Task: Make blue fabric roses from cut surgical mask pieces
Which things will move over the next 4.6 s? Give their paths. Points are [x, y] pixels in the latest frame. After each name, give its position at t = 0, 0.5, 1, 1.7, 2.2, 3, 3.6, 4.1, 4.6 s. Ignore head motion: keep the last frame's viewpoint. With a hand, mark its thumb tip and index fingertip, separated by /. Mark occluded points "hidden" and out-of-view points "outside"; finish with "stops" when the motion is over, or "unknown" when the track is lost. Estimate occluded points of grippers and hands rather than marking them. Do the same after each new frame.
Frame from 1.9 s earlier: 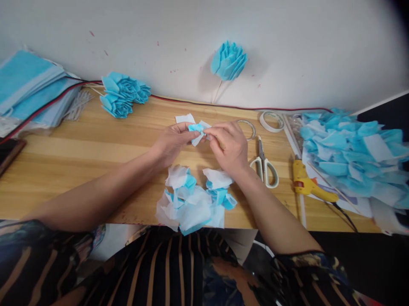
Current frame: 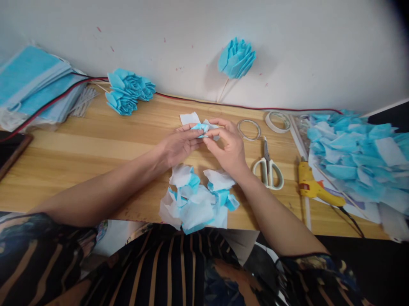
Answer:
small folded blue and white mask petal: [201, 130] [203, 131] [204, 133] [206, 134] [210, 133] [212, 128] [209, 128] [207, 129] [205, 128]
left hand: [205, 131]/[205, 126] [206, 135]/[204, 131] [209, 135]/[207, 135] [210, 139]/[209, 136] [213, 131]/[207, 133] [213, 135]/[204, 138] [213, 130]/[208, 136] [211, 128]/[205, 135] [212, 137]/[207, 138]
right hand: [206, 137]/[205, 139] [206, 139]/[212, 124] [208, 139]/[209, 139] [211, 138]/[214, 142] [214, 135]/[217, 140] [216, 132]/[218, 138] [214, 132]/[214, 137] [212, 132]/[212, 138] [210, 134]/[211, 140]

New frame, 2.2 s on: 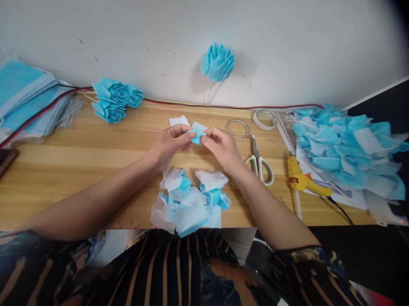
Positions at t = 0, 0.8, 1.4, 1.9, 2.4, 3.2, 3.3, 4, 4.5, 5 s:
small folded blue and white mask petal: [197, 136] [198, 131] [195, 131] [194, 132] [193, 131] [188, 129] [188, 130] [189, 131] [191, 131] [196, 133]
left hand: [199, 133]/[194, 136] [199, 137]/[193, 141] [199, 132]/[195, 139] [197, 131]/[193, 138] [199, 139]/[195, 140] [193, 136]/[189, 138] [194, 137]/[190, 138] [194, 138]/[191, 139] [196, 139]/[190, 141] [197, 143]/[194, 144]
right hand: [201, 138]/[205, 142] [203, 134]/[205, 140] [200, 134]/[201, 139] [199, 135]/[200, 140] [197, 136]/[200, 142] [264, 119]/[257, 119] [265, 132]/[260, 132] [257, 138]/[254, 138] [267, 132]/[263, 132] [215, 137]/[206, 138]

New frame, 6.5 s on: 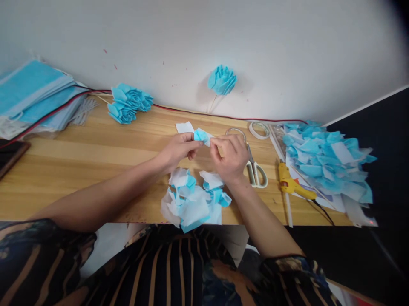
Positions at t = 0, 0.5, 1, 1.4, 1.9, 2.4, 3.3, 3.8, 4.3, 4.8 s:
left hand: [203, 144]/[200, 145] [205, 143]/[201, 145] [209, 147]/[207, 146] [206, 139]/[201, 147] [203, 136]/[197, 147] [207, 140]/[193, 152] [204, 144]/[198, 148] stops
right hand: [215, 141]/[210, 143] [211, 143]/[205, 144] [213, 143]/[207, 144] [212, 144]/[206, 144] [220, 140]/[221, 131] [207, 148]/[206, 132] [211, 146]/[209, 132] [214, 143]/[211, 131] [251, 145]/[249, 145] [251, 144]/[248, 144]

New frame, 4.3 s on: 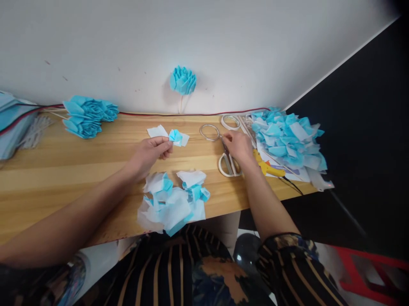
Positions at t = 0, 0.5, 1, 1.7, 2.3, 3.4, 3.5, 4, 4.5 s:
small folded blue and white mask petal: [176, 137] [175, 137] [176, 138] [176, 140] [176, 140] [173, 144] stops
right hand: [224, 138]/[223, 138] [224, 137]/[221, 138] [226, 135]/[225, 137] [205, 123]/[199, 125] [196, 127]/[184, 140] [186, 141]/[183, 141] [186, 141]/[183, 144] [186, 144]/[183, 148] [183, 145]/[183, 152]

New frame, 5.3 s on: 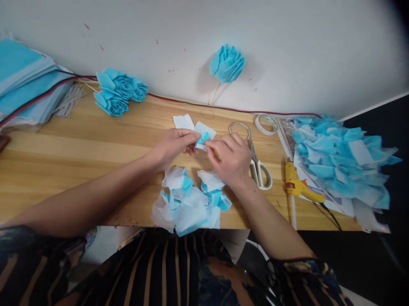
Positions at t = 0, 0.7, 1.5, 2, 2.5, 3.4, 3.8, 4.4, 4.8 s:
left hand: [202, 136]/[199, 144] [200, 136]/[200, 140] [202, 137]/[200, 143] [207, 139]/[203, 143] [203, 139]/[199, 144] [205, 138]/[201, 142] [208, 140]/[203, 140] [204, 138]/[200, 141] [206, 143]/[202, 145]
right hand: [209, 144]/[206, 148] [207, 147]/[202, 142] [209, 145]/[205, 145] [209, 144]/[206, 147] [209, 144]/[207, 148] [209, 145]/[201, 145] [209, 145]/[201, 140] [221, 137]/[220, 133] [209, 142]/[209, 128]

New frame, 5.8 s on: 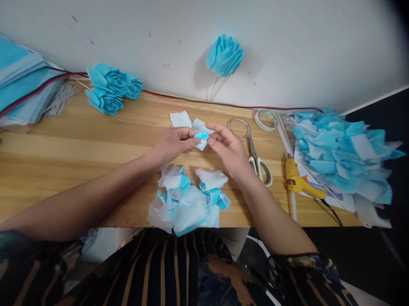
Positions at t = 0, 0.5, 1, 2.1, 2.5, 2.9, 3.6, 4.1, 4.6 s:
small folded blue and white mask petal: [201, 139] [201, 140] [204, 145] [204, 137] [200, 139] [198, 138] [205, 137] [198, 132] [198, 134]
left hand: [202, 141]/[197, 143] [201, 141]/[195, 144] [202, 146]/[197, 149] [202, 139]/[198, 142] [203, 142]/[198, 143] [203, 142]/[195, 142] [205, 136]/[199, 142] [194, 129]/[193, 135] [197, 130]/[193, 139]
right hand: [206, 139]/[205, 127] [218, 132]/[209, 123] [211, 137]/[206, 125] [205, 141]/[206, 143] [202, 144]/[203, 146] [203, 142]/[203, 132] [205, 141]/[205, 129] [262, 114]/[257, 110] [257, 167]/[257, 159]

